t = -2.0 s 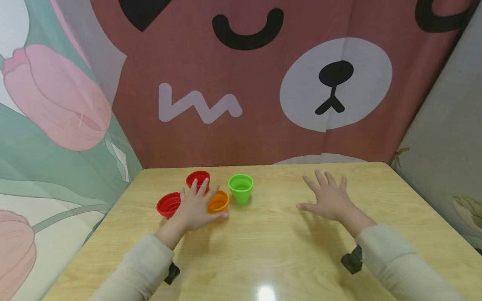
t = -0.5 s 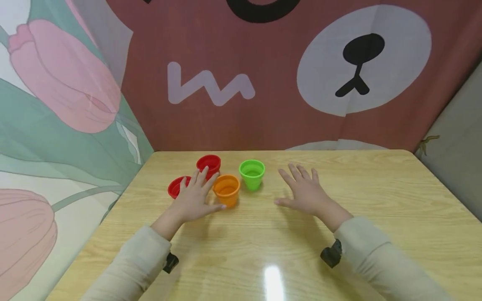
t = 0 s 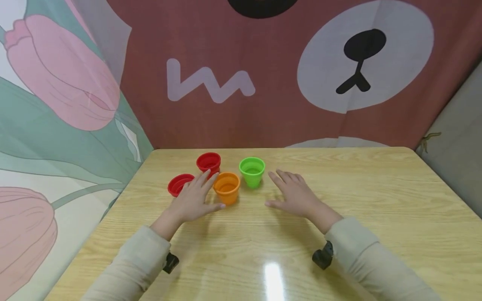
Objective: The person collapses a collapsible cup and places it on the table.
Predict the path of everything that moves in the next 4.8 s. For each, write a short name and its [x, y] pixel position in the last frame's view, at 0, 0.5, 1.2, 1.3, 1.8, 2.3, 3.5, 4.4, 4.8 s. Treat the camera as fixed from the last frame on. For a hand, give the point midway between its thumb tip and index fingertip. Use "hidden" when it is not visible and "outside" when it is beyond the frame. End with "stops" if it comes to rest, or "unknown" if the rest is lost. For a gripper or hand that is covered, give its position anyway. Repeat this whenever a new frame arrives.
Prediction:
orange collapsible cup: [227, 188] [227, 188] [227, 188] [227, 188] [227, 188] [228, 188] [237, 199] [257, 208] [264, 212]
left hand: [223, 190] [224, 190] [223, 189] [223, 188] [224, 188] [223, 187] [234, 189] [253, 197] [261, 198]
right hand: [269, 188] [257, 193] [242, 189] [241, 189] [237, 187] [236, 186] [248, 192] [269, 201] [276, 204]

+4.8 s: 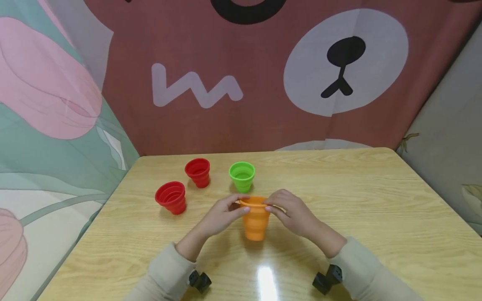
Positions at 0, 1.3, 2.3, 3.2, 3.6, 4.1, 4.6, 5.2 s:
orange collapsible cup: [255, 217] [265, 227] [267, 231] [265, 223] [265, 221] [267, 223] [268, 219] [265, 215]
left hand: [252, 204] [260, 213] [259, 218] [257, 217] [256, 214] [257, 216] [257, 211] [253, 208]
right hand: [267, 208] [277, 208] [278, 220] [276, 217] [274, 214] [274, 214] [274, 207] [281, 215]

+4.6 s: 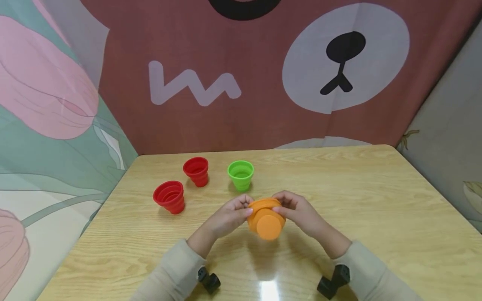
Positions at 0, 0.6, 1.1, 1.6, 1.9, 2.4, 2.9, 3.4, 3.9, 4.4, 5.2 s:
orange collapsible cup: [267, 218] [263, 215] [264, 214] [261, 218] [259, 225] [257, 209] [258, 208] [258, 209] [261, 207] stops
left hand: [255, 211] [251, 208] [250, 207] [250, 211] [254, 209] [248, 196] [247, 196] [245, 198] [250, 198] [253, 199] [255, 198]
right hand: [273, 206] [279, 214] [276, 215] [270, 213] [268, 217] [272, 209] [274, 206] [271, 206] [273, 205] [277, 203] [278, 205]

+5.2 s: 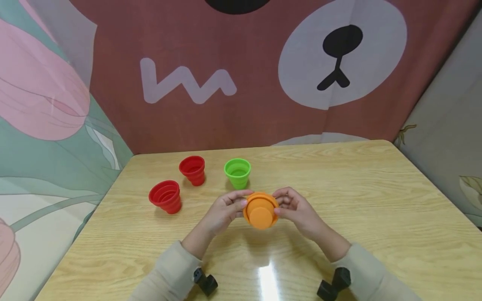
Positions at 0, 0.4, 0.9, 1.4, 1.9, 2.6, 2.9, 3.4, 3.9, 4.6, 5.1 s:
orange collapsible cup: [261, 210] [261, 212] [261, 216] [261, 224] [259, 229] [259, 226] [259, 223] [259, 215] stops
left hand: [252, 197] [254, 201] [255, 206] [257, 218] [254, 224] [254, 221] [252, 216] [251, 210] [250, 209] [250, 211] [252, 213]
right hand: [275, 204] [274, 203] [270, 211] [271, 222] [269, 228] [269, 224] [268, 217] [272, 216] [271, 213] stops

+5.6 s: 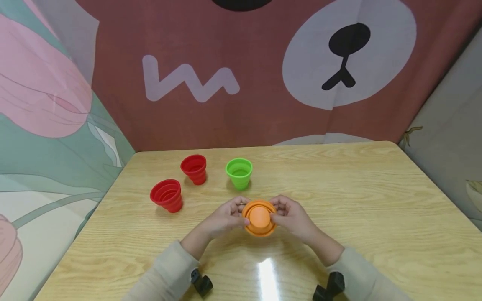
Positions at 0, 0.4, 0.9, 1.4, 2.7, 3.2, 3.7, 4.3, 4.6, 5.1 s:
orange collapsible cup: [259, 218] [260, 221] [263, 204] [262, 207] [259, 208] [260, 208] [263, 207] [263, 205] stops
left hand: [254, 214] [258, 208] [255, 198] stops
right hand: [269, 213] [270, 212] [274, 207] [271, 208] [273, 208] [274, 209] [274, 210] [276, 208] [277, 208] [279, 205]

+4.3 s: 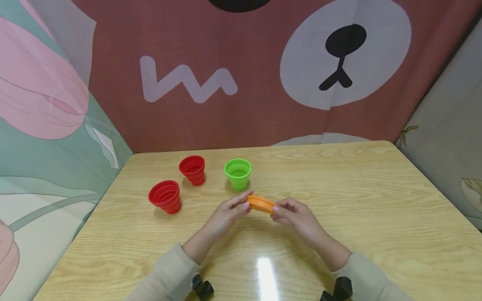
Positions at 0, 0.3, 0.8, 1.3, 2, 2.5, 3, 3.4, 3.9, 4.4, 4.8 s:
orange collapsible cup: [261, 205] [263, 205] [264, 203] [265, 205] [270, 210] [273, 210] [277, 208] [286, 205] [310, 198] [333, 191] [341, 189]
left hand: [252, 199] [252, 200] [253, 200] [254, 202] [260, 205] [260, 204] [258, 203] [247, 202] [219, 196] [191, 190] [173, 188]
right hand: [275, 208] [275, 208] [277, 205] [276, 204] [275, 210] [277, 210] [281, 208] [290, 206] [314, 199] [339, 192] [348, 189]

